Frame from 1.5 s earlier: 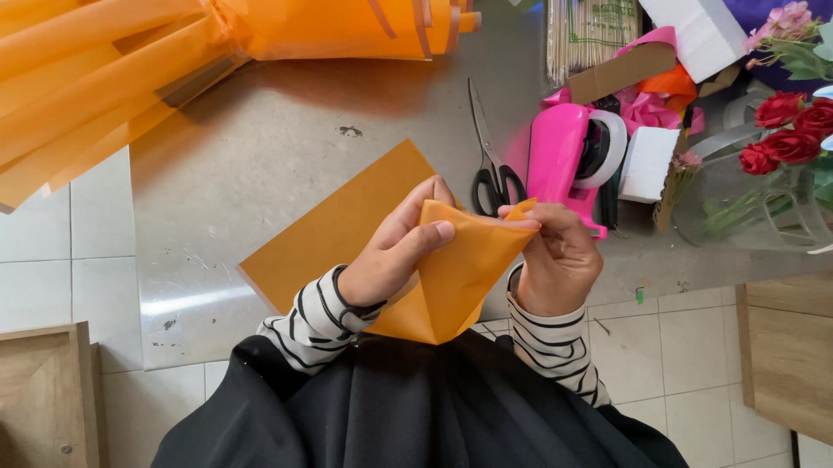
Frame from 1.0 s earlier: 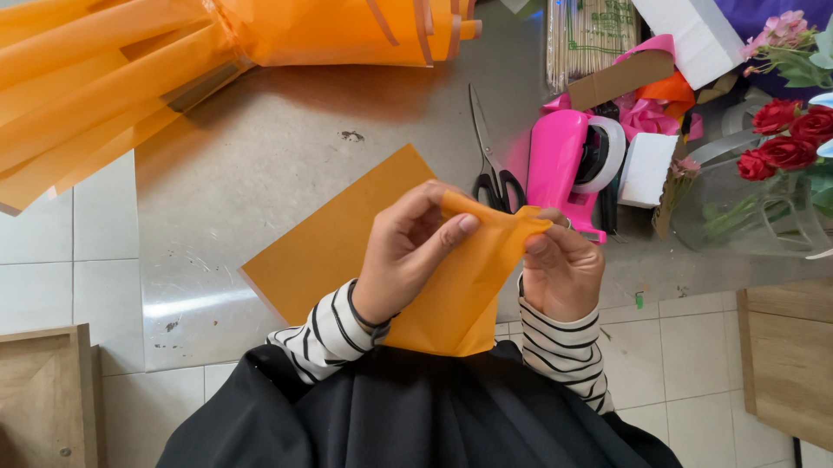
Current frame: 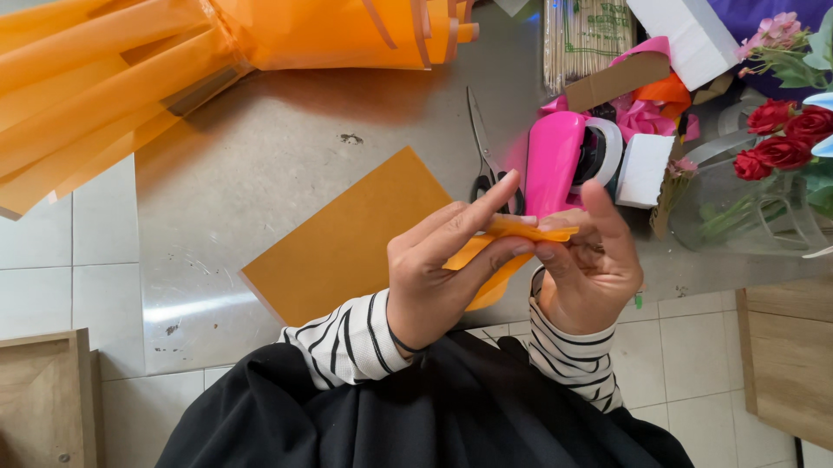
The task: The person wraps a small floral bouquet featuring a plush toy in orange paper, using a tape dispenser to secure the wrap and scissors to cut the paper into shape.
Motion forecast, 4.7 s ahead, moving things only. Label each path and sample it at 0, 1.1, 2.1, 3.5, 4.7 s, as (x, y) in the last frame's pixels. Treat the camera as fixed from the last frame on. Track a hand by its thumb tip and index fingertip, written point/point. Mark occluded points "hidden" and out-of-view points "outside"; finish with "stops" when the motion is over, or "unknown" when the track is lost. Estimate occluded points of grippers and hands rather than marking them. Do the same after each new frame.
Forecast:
orange wrapping paper sheet: (495, 254) (478, 252) (523, 226) (442, 111) (403, 102)
left hand: (525, 242)/(506, 182) (525, 241)/(503, 176) (545, 268)/(507, 182) (513, 267)/(497, 273) (482, 260)/(467, 269)
right hand: (543, 245)/(595, 189) (536, 246)/(540, 236) (625, 195)/(634, 193) (598, 228)/(597, 225) (586, 201)/(598, 199)

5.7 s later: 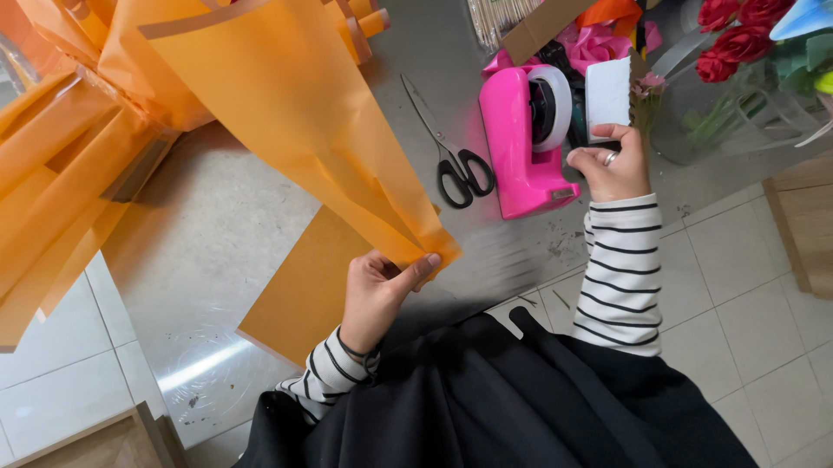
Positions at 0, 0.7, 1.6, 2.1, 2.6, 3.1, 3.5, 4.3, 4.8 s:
orange wrapping paper sheet: (312, 124) (306, 94) (292, 119) (286, 110) (280, 111) (301, 102) (336, 123) (350, 156) (261, 196)
left hand: (440, 259)/(430, 273) (448, 240)/(437, 247) (465, 231)/(456, 220) (455, 233)/(447, 231) (451, 226)/(443, 227) (468, 230)/(460, 232) (498, 233)/(489, 233) (500, 261)/(488, 268) (426, 294)/(422, 294)
right hand: (572, 155)/(600, 129) (572, 205)/(606, 200) (470, 239)/(511, 202) (473, 228)/(497, 206) (558, 177)/(567, 187) (561, 208)/(547, 210) (552, 259)/(573, 190) (491, 263)/(510, 197) (424, 294)/(440, 249)

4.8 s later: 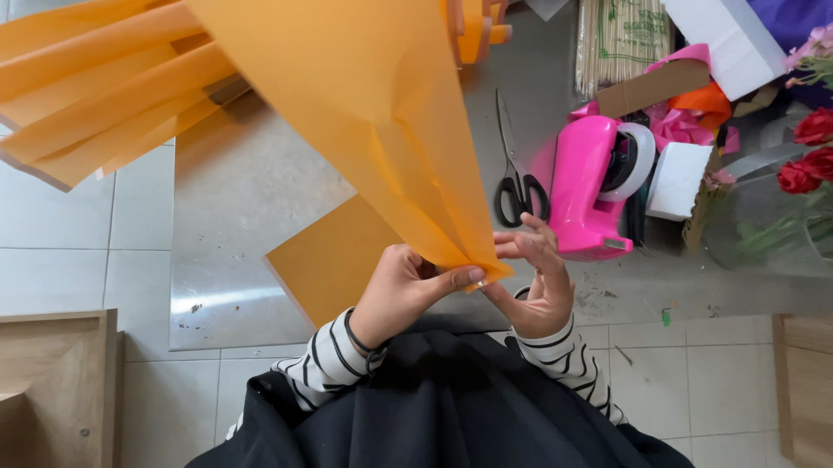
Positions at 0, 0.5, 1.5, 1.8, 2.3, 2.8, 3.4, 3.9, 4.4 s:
orange wrapping paper sheet: (377, 124) (399, 131) (369, 230) (383, 224) (380, 234) (369, 227) (374, 227) (372, 223) (378, 226)
left hand: (495, 268)/(487, 269) (430, 237)/(420, 262) (285, 226)/(267, 210) (286, 228)/(271, 202) (273, 225)/(271, 215) (280, 224)/(277, 213) (262, 217)/(259, 202) (341, 207)/(330, 176) (344, 206)/(329, 174)
right hand: (478, 277)/(516, 235) (440, 280)/(448, 286) (451, 228)/(478, 180) (493, 222)/(511, 199) (511, 241)/(524, 223) (400, 246)/(408, 231) (417, 239)/(396, 209) (425, 234)/(395, 207) (345, 282)/(347, 228)

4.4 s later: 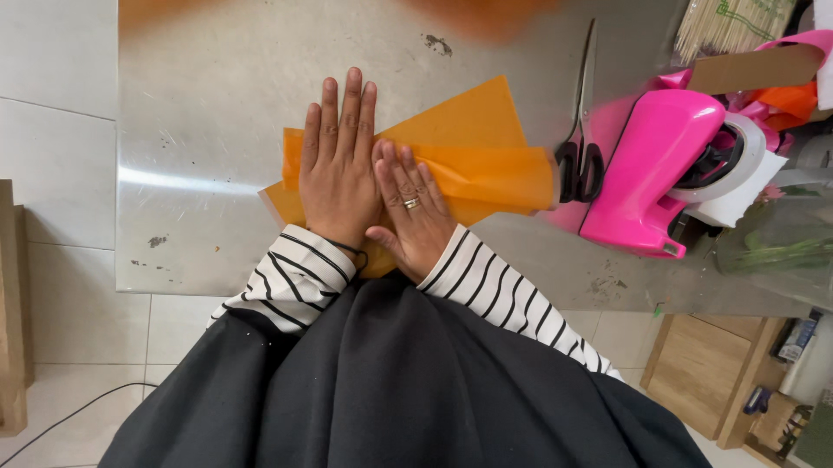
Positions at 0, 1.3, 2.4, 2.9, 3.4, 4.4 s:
left hand: (384, 137)/(370, 84) (380, 138)/(371, 85) (446, 161)/(442, 109) (360, 170)/(359, 117) (364, 163)/(363, 110) (347, 167)/(336, 114)
right hand: (367, 234)/(380, 166) (480, 199)/(474, 161) (477, 205)/(501, 161) (478, 202)/(507, 159) (518, 208)/(523, 167) (426, 200)/(425, 153)

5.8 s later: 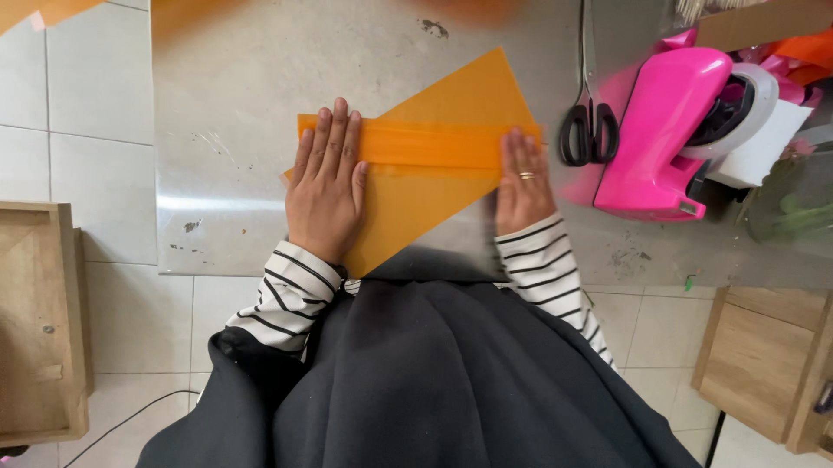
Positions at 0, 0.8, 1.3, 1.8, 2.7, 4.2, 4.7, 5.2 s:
orange wrapping paper sheet: (423, 144) (540, 85) (650, 58) stops
orange wrapping paper sheet: (410, 179) (420, 173) (413, 130) (480, 131) (555, 208) (561, 91) (559, 103) (546, 110)
left hand: (365, 162)/(355, 114) (395, 207)/(364, 150) (423, 187)/(359, 119) (444, 206)/(451, 189) (473, 244)/(489, 223) (538, 147)/(528, 99) (533, 152)/(532, 112) (528, 151)/(527, 107)
right hand: (506, 178)/(503, 138) (605, 172)/(630, 125) (534, 183)/(557, 154) (489, 175)/(500, 132) (595, 257)/(643, 167) (528, 159)/(544, 131) (534, 152)/(548, 139) (531, 151)/(542, 137)

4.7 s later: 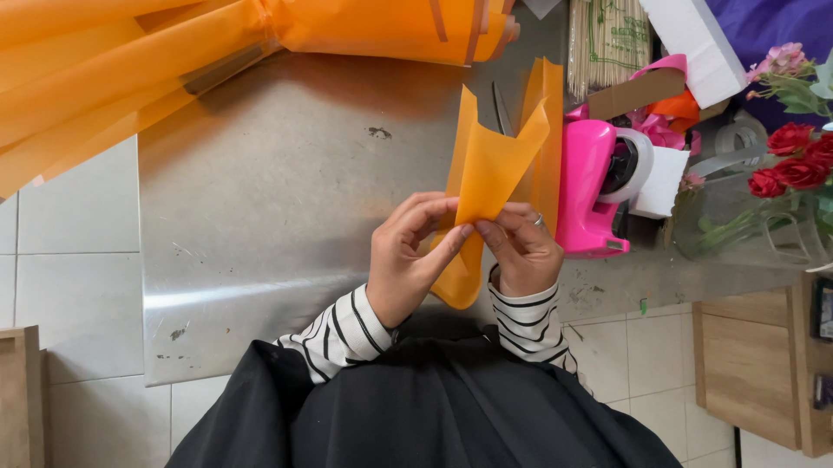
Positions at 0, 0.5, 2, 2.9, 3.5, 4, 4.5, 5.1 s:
orange wrapping paper sheet: (479, 195) (472, 199) (489, 227) (507, 222) (511, 226) (509, 221) (618, 244) (451, 113)
left hand: (470, 230)/(463, 199) (467, 228)/(460, 195) (491, 201)/(493, 157) (531, 223)/(525, 183) (539, 219)/(517, 155) (546, 216)/(524, 160) (560, 259)/(569, 339) (543, 289)/(531, 260)
right hand: (475, 224)/(484, 213) (474, 222)/(480, 210) (518, 217)/(526, 202) (541, 230)/(550, 207) (553, 214)/(548, 200) (553, 209)/(552, 186) (652, 352)/(652, 373) (566, 297)/(594, 278)

